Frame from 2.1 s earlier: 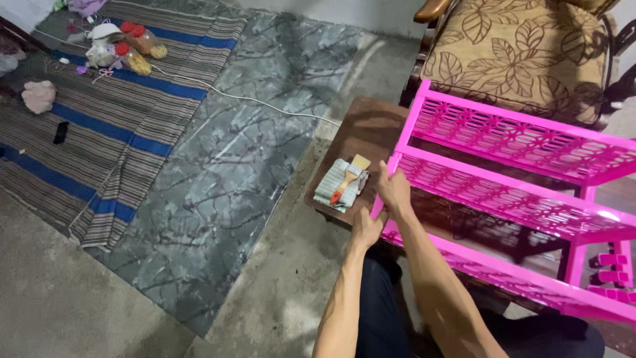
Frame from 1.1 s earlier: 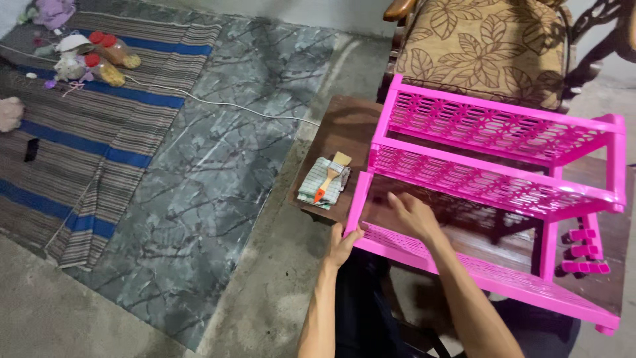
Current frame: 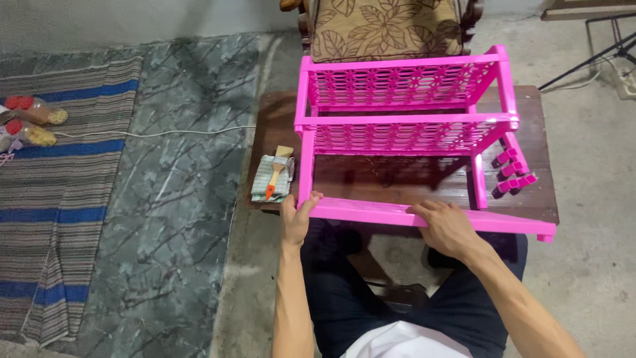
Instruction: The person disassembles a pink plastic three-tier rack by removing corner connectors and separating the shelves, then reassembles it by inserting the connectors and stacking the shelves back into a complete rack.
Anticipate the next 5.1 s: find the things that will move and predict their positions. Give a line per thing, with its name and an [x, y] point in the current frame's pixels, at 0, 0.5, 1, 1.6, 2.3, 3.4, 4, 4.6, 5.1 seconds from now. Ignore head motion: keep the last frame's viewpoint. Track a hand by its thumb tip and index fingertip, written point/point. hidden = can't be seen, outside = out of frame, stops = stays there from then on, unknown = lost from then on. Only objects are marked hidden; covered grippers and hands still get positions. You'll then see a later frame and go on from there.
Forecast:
pink lattice shelf panel: [425, 216] [426, 215] [383, 183] [410, 167] [413, 145] [429, 156] [443, 224] [426, 184] [426, 187]
pink square connector post: [306, 167] [291, 143] [431, 107] [493, 151] [485, 177] [502, 168] [522, 177] [502, 78] [495, 74]
left hand: [315, 197]/[318, 196] [300, 180]/[305, 176] [395, 163]/[381, 154] [428, 178]/[432, 158] [438, 200]/[438, 175] [450, 205]/[451, 158] [484, 216]/[469, 175] [443, 76]/[436, 87] [443, 71]/[434, 86]
right hand: [422, 227]/[412, 208] [423, 223]/[412, 200] [424, 239]/[421, 203] [465, 171]/[462, 132] [477, 182]/[461, 153] [486, 186]/[475, 150] [496, 196]/[500, 159] [476, 79]/[492, 63] [464, 73]/[486, 67]

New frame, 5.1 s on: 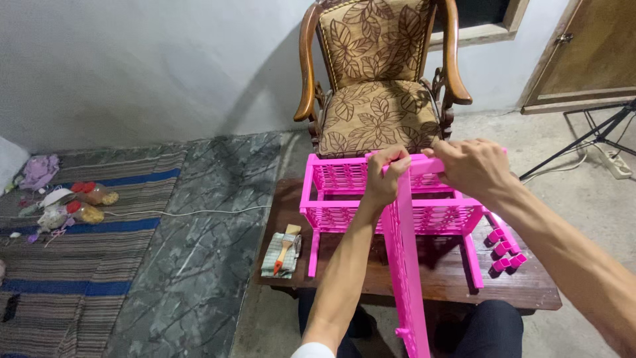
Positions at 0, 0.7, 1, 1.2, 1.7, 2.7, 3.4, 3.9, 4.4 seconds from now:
pink lattice shelf panel: [402, 254] [408, 257] [409, 260] [411, 261] [423, 265] [418, 268] [443, 219] [442, 190] [431, 190]
pink square connector post: [452, 161] [456, 166] [456, 166] [460, 166] [469, 170] [489, 164] [519, 223] [508, 226] [512, 226]
left hand: [405, 161]/[402, 171] [406, 158]/[404, 169] [409, 165]/[407, 172] [410, 164]/[408, 170] [420, 168]/[415, 173] [410, 165]/[413, 175] [406, 141]/[411, 151] [410, 138]/[414, 148] [396, 134]/[403, 144]
right hand: [428, 160]/[445, 156] [436, 165]/[448, 157] [441, 171]/[451, 156] [442, 176]/[451, 157] [452, 173]/[464, 159] [475, 173]/[497, 164] [512, 226]/[521, 221] [506, 233]/[510, 229] [517, 224]/[527, 221]

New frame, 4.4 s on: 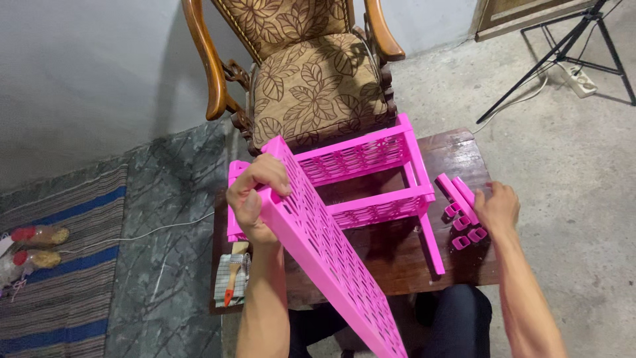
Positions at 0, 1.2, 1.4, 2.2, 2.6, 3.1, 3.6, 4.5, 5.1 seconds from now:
pink lattice shelf panel: [323, 254] [305, 276] [329, 282] [356, 273] [362, 269] [368, 268] [421, 286] [449, 273] [407, 269]
left hand: [256, 195]/[282, 192] [140, 351]/[151, 310] [202, 330]/[207, 309] [260, 285]/[256, 281] [267, 280]/[266, 282] [270, 286]/[271, 289] [301, 296]/[297, 297] [275, 223]/[269, 214] [267, 247]/[263, 245]
right hand: [476, 193]/[487, 187] [435, 253]/[429, 264] [440, 255]/[441, 263] [452, 250]/[452, 270] [456, 247]/[454, 259] [457, 254]/[458, 259] [537, 271]/[531, 275] [583, 271]/[573, 280] [513, 258]/[506, 264]

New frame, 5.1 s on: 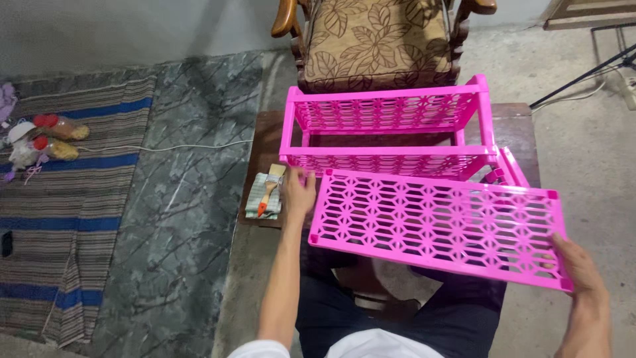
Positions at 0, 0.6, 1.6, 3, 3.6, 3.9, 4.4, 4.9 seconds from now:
pink lattice shelf panel: [437, 226] [392, 230] [390, 233] [400, 255] [396, 253] [395, 255] stops
left hand: [314, 175]/[308, 173] [301, 218]/[295, 214] [295, 229]/[290, 230] [316, 206]/[302, 195] [291, 208]/[283, 215] [300, 216]/[291, 223] stops
right hand: [551, 231]/[539, 236] [480, 224]/[488, 233] [479, 227]/[489, 237] [476, 208]/[496, 196] [523, 187]/[531, 189] [486, 165]/[502, 165] [427, 156]/[434, 134] [423, 155]/[422, 141]

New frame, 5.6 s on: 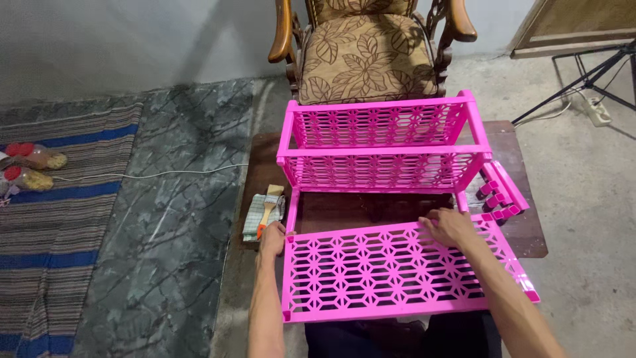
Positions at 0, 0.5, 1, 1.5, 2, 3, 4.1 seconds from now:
pink lattice shelf panel: [399, 268] [403, 275] [398, 289] [405, 267] [397, 250] [399, 243] [389, 230]
pink plastic tiered rack: [380, 147] [380, 136] [381, 127] [372, 126] stops
left hand: [294, 232]/[283, 229] [286, 217]/[282, 209] [284, 195]/[281, 192] [268, 168]/[263, 167] [263, 153]/[254, 154] [264, 155]/[258, 155] [265, 150]/[261, 152]
right hand: [421, 218]/[429, 214] [420, 227]/[432, 223] [410, 234]/[437, 237] [415, 222]/[437, 226] [403, 210]/[416, 216] [408, 283]/[391, 245] [389, 258]/[371, 241]

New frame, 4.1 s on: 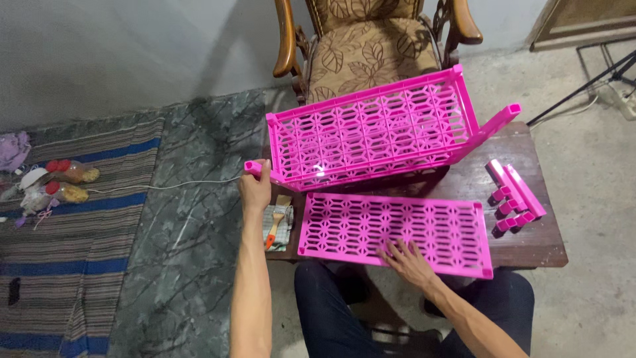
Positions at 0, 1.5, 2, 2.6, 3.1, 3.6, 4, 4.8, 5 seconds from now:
pink lattice shelf panel: [394, 234] [389, 221] stops
pink square connector post: [494, 126] [493, 121] [489, 126] [489, 120] [515, 88] [513, 103] [502, 169] [504, 180] [504, 180]
left hand: [267, 162]/[264, 163] [295, 148]/[265, 134] [479, 159]/[471, 125] [477, 159]/[464, 122] [476, 161]/[463, 124] [479, 160]/[467, 122] [479, 162]/[464, 126] stops
right hand: [397, 262]/[377, 246] [479, 119]/[490, 123] [472, 112]/[473, 126] [477, 93]/[477, 119] [502, 60]/[501, 86] [503, 92]/[506, 97] [493, 150]/[502, 152] [463, 171]/[472, 167] [466, 170]/[474, 165]

